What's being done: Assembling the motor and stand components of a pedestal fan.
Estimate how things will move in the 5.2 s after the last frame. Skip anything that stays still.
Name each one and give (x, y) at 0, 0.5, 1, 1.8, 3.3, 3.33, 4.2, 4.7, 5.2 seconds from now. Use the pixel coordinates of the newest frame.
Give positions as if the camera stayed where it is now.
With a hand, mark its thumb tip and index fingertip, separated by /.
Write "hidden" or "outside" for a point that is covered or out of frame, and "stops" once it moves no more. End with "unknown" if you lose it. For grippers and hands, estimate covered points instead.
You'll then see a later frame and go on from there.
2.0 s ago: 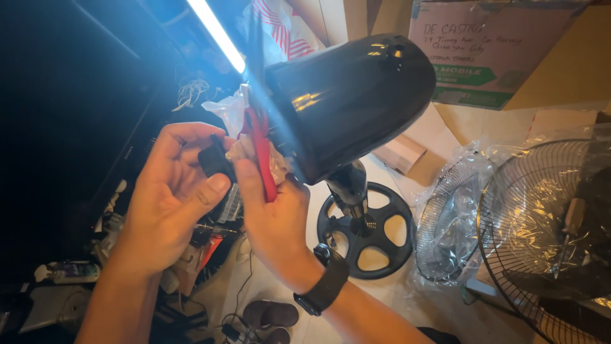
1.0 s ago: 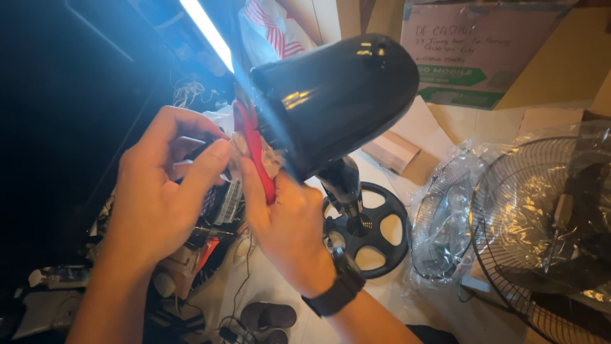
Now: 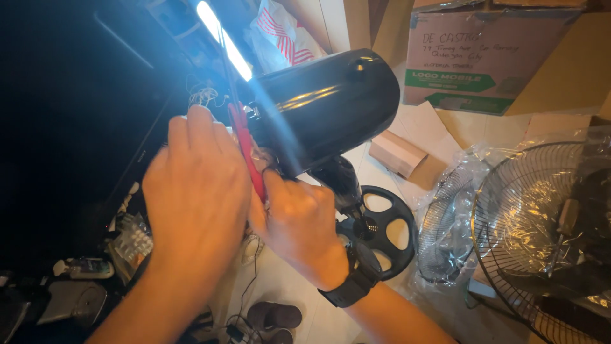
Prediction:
crumpled white wrapping: (258, 158) (257, 152) (253, 158) (236, 139) (232, 141) (232, 141) (224, 129) (224, 129) (230, 126)
left hand: (226, 165)/(218, 150) (235, 145)/(224, 133) (229, 164)/(223, 148) (233, 187)/(197, 129) (192, 150)/(210, 168) (193, 150)/(210, 166) (198, 146)/(216, 139) (186, 142)/(212, 178) (211, 153)/(210, 145)
right hand: (251, 187)/(264, 181) (251, 179)/(269, 187) (260, 171)/(237, 144) (232, 153)/(224, 152) (226, 153)/(221, 153) (227, 153)/(222, 152) (228, 144)/(219, 139) (224, 142)/(215, 139) (232, 142)/(220, 139)

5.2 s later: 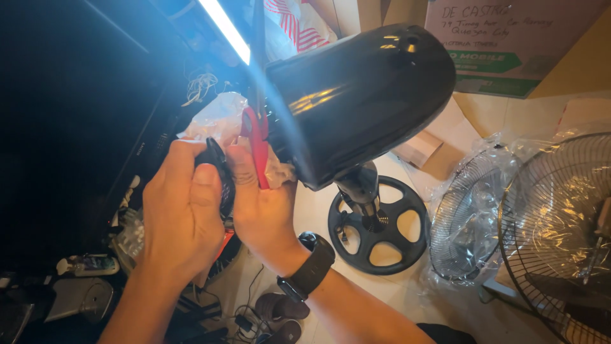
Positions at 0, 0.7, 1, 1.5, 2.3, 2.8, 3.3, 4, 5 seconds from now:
red-handled scissors: (255, 122) (253, 124) (252, 122) (254, 123) (256, 121) (260, 115) (252, 122) (256, 124) (263, 138)
black plastic fan knob: (218, 167) (213, 168) (215, 167) (220, 165) (219, 164) (220, 167) (215, 173) (221, 170) (224, 182)
left hand: (211, 165)/(210, 151) (188, 148)/(205, 194) (194, 146)/(211, 199) (203, 156)/(218, 152) (193, 147)/(209, 177) (219, 182)/(205, 149) (198, 147)/(213, 203) (221, 192)/(199, 159) (214, 204)/(201, 156)
right hand: (236, 149)/(222, 143) (233, 150)/(220, 142) (234, 151)/(221, 147) (234, 149)/(221, 144) (239, 149)/(223, 145) (243, 146)/(227, 144) (236, 151)/(222, 153) (237, 153)/(221, 155) (242, 167)/(219, 157)

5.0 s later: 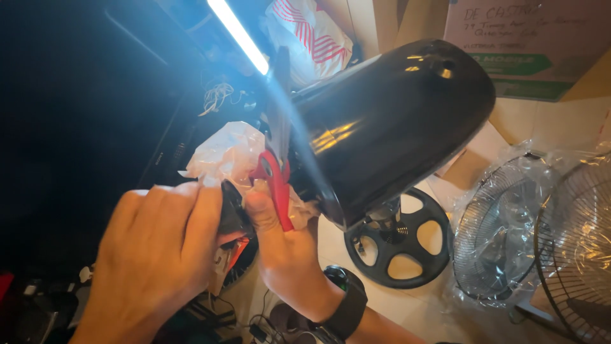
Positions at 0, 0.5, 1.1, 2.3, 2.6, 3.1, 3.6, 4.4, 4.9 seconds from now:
red-handled scissors: (274, 162) (268, 165) (266, 165) (262, 168) (267, 163) (265, 165) (250, 162) (217, 177) (174, 191)
black plastic fan knob: (234, 210) (227, 211) (227, 210) (223, 215) (227, 209) (217, 211) stops
crumpled white wrapping: (241, 165) (236, 165) (235, 165) (233, 169) (236, 165) (269, 191) (278, 195) (243, 199) (218, 207)
left hand: (224, 230)/(210, 182) (196, 201)/(230, 256) (226, 235)/(210, 188) (194, 209)/(227, 213) (193, 203)/(216, 254) (189, 141)/(206, 116) (270, 210)/(284, 174) (285, 189)/(256, 151) (176, 190)/(211, 147)
right hand: (252, 194)/(228, 182) (247, 198)/(235, 178) (246, 200)/(236, 174) (242, 201)/(231, 180) (247, 195)/(235, 176) (260, 217)/(248, 192) (275, 223)/(312, 229) (239, 162)/(255, 153) (166, 184)/(228, 174)

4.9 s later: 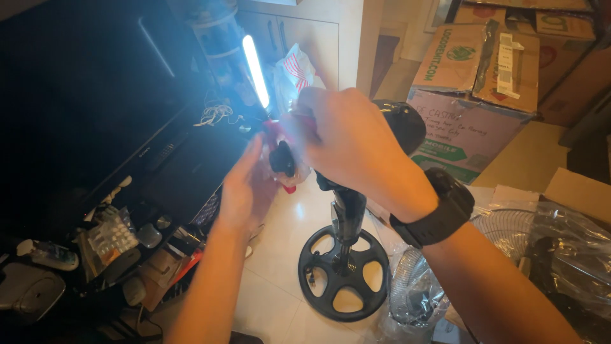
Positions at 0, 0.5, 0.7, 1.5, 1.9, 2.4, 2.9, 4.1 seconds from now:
red-handled scissors: (282, 128) (241, 115) (233, 114) (476, 192) (528, 260) (489, 277) hidden hidden
crumpled white wrapping: (286, 153) (288, 146) (289, 139) (312, 146) (312, 146) (312, 146) (312, 146) (301, 137)
left hand: (256, 141)/(277, 125) (254, 116)/(250, 93) (244, 117)/(245, 99) (469, 211)/(466, 194) (513, 269)/(504, 257) (474, 281)/(473, 276) (447, 190)/(454, 172) (294, 120)/(288, 110)
right hand: (284, 121)/(311, 127) (265, 146)/(259, 132) (291, 112)/(288, 107) (480, 226)/(465, 215) (541, 282)/(536, 283) (503, 286)/(512, 278) (466, 188)/(465, 175) (318, 117)/(320, 117)

